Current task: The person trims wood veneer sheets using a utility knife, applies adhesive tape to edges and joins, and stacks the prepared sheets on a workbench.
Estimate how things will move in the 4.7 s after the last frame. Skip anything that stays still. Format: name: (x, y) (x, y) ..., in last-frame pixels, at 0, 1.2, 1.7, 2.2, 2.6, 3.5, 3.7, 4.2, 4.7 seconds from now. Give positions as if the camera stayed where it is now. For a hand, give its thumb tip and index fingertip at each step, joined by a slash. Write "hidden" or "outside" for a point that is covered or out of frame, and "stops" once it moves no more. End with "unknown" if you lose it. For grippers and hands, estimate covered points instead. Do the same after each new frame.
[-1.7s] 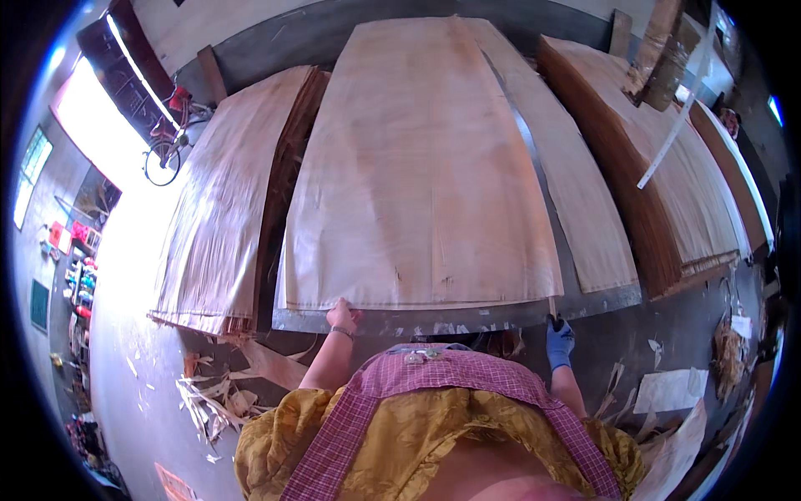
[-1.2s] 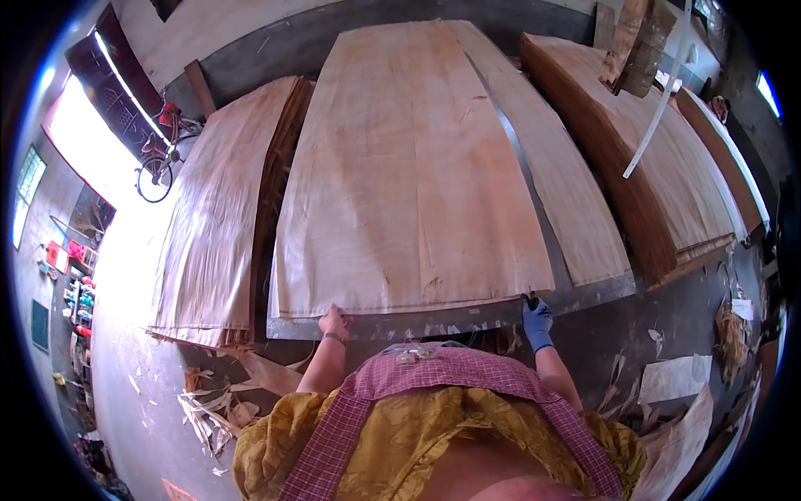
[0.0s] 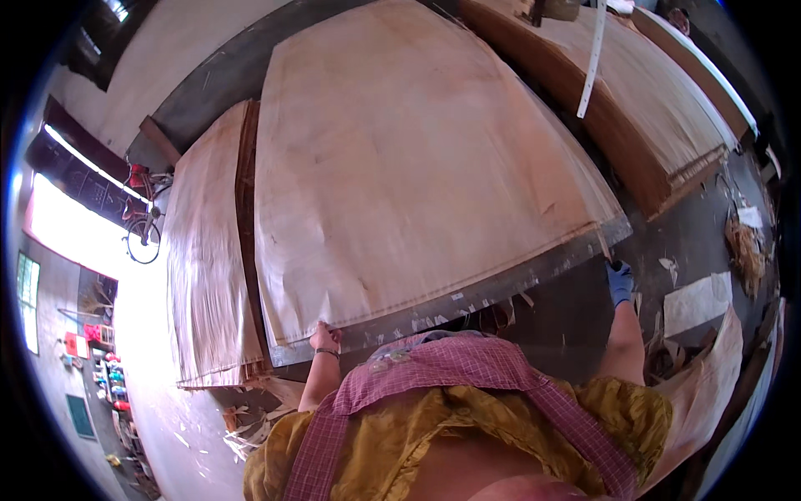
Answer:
large wood veneer sheet: (407, 169) (435, 180) (693, 146) stops
utility knife: (615, 263) (467, 277) (561, 378) (607, 415) (648, 390) (679, 360) (680, 343) (668, 276) (600, 201)
thin bamboo stick: (603, 244) (411, 189) (449, 186) stops
left hand: (317, 320)/(324, 326) (317, 325)/(327, 332) (492, 264)/(489, 257) (629, 301)/(631, 296) (666, 275)/(666, 273) (753, 251)/(757, 233) unknown
right hand: (606, 260)/(613, 266) (469, 278)/(475, 276) (557, 377)/(559, 378) (608, 410)/(601, 418) (648, 383)/(637, 392) (679, 353)/(674, 360) (679, 339)/(675, 344) (666, 277)/(665, 272) (598, 205)/(597, 208)

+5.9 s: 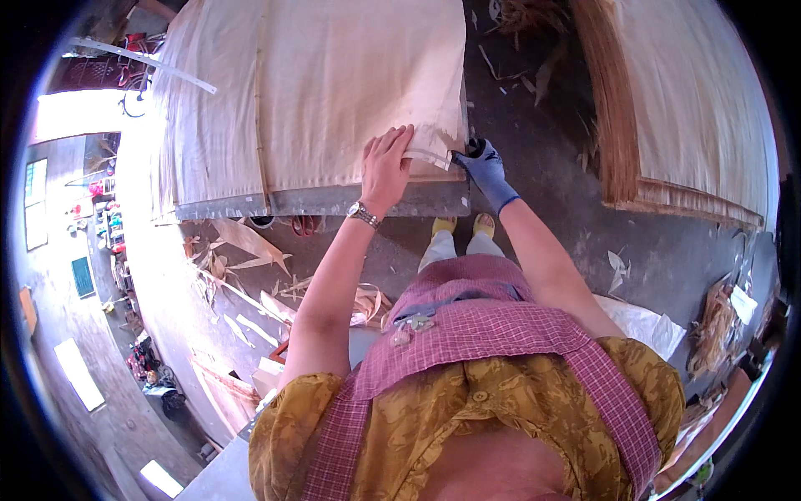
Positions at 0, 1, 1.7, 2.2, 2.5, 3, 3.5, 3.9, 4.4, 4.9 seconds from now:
utility knife: (473, 143) (487, 152) (494, 164) (465, 134) (447, 117) (447, 185) (462, 108) (460, 112) (499, 195) (485, 153)
left hand: (405, 156)/(411, 128) (445, 187)/(437, 149) (435, 164)/(434, 138) (423, 122)/(427, 106) (424, 117)/(434, 100) (445, 134)/(436, 104) (450, 133)/(441, 75) (446, 137)/(456, 85) stops
right hand: (449, 155)/(472, 143) (467, 161)/(470, 155) (481, 170)/(480, 167) (461, 146)/(472, 144) (440, 128)/(454, 127) (440, 200)/(458, 183) (465, 117)/(476, 116) (462, 119)/(471, 116) (503, 198)/(508, 193) (467, 162)/(483, 158)

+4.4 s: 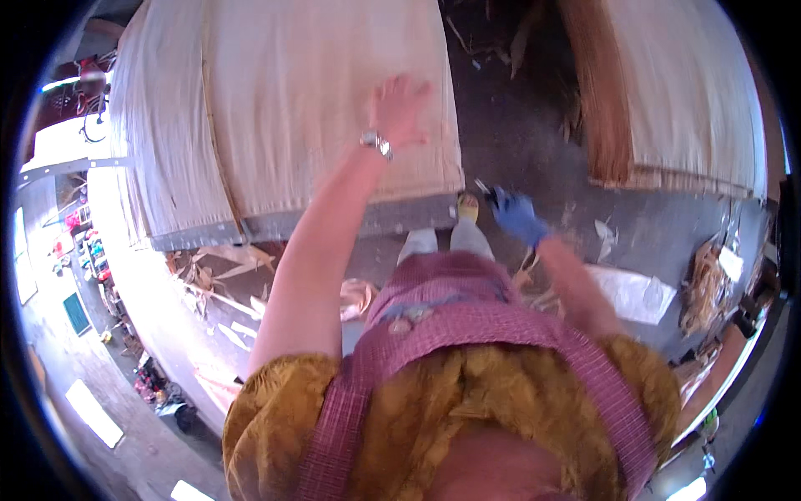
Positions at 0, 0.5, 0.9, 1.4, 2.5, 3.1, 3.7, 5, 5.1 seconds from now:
utility knife: (487, 192) (471, 152) (478, 152) (482, 148) (461, 169) (496, 166) (527, 140) hidden (55, 355)
strip of white adhesive tape: (78, 165) (78, 165) (78, 165) (78, 165) (78, 165) (78, 165) (78, 165) hidden (35, 303)
left hand: (423, 138)/(432, 85) (422, 138)/(433, 85) (412, 145)/(435, 85) (411, 144)/(434, 84) (411, 143)/(433, 84) (409, 144)/(431, 87) (354, 125)/(328, 95) (51, 336)/(29, 248) unknown
right hand: (491, 195)/(495, 188) (451, 166)/(468, 157) (462, 160)/(463, 160) (469, 152)/(465, 154) (439, 186)/(465, 169) (484, 175)/(486, 174) (514, 137)/(507, 139) (55, 338)/(58, 317) (72, 345)/(73, 327)

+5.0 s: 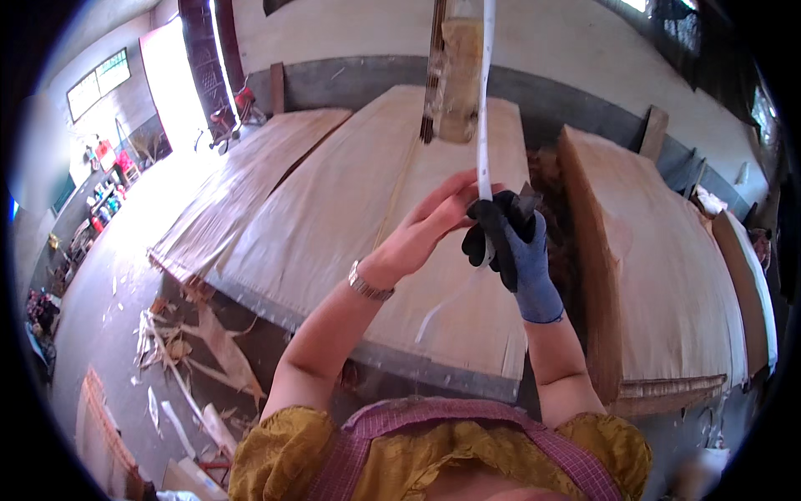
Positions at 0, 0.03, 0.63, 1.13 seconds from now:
utility knife: (526, 204) (517, 216) (377, 330) (372, 384)
strip of white adhesive tape: (483, 169) (474, 186) (365, 350) (328, 372)
left hand: (461, 198)/(483, 182) (470, 188)/(494, 176) (354, 321)/(358, 330) (277, 339)/(276, 343)
right hand: (480, 208)/(476, 210) (473, 223)/(471, 224) (354, 342)/(361, 309) (368, 386)/(370, 375)

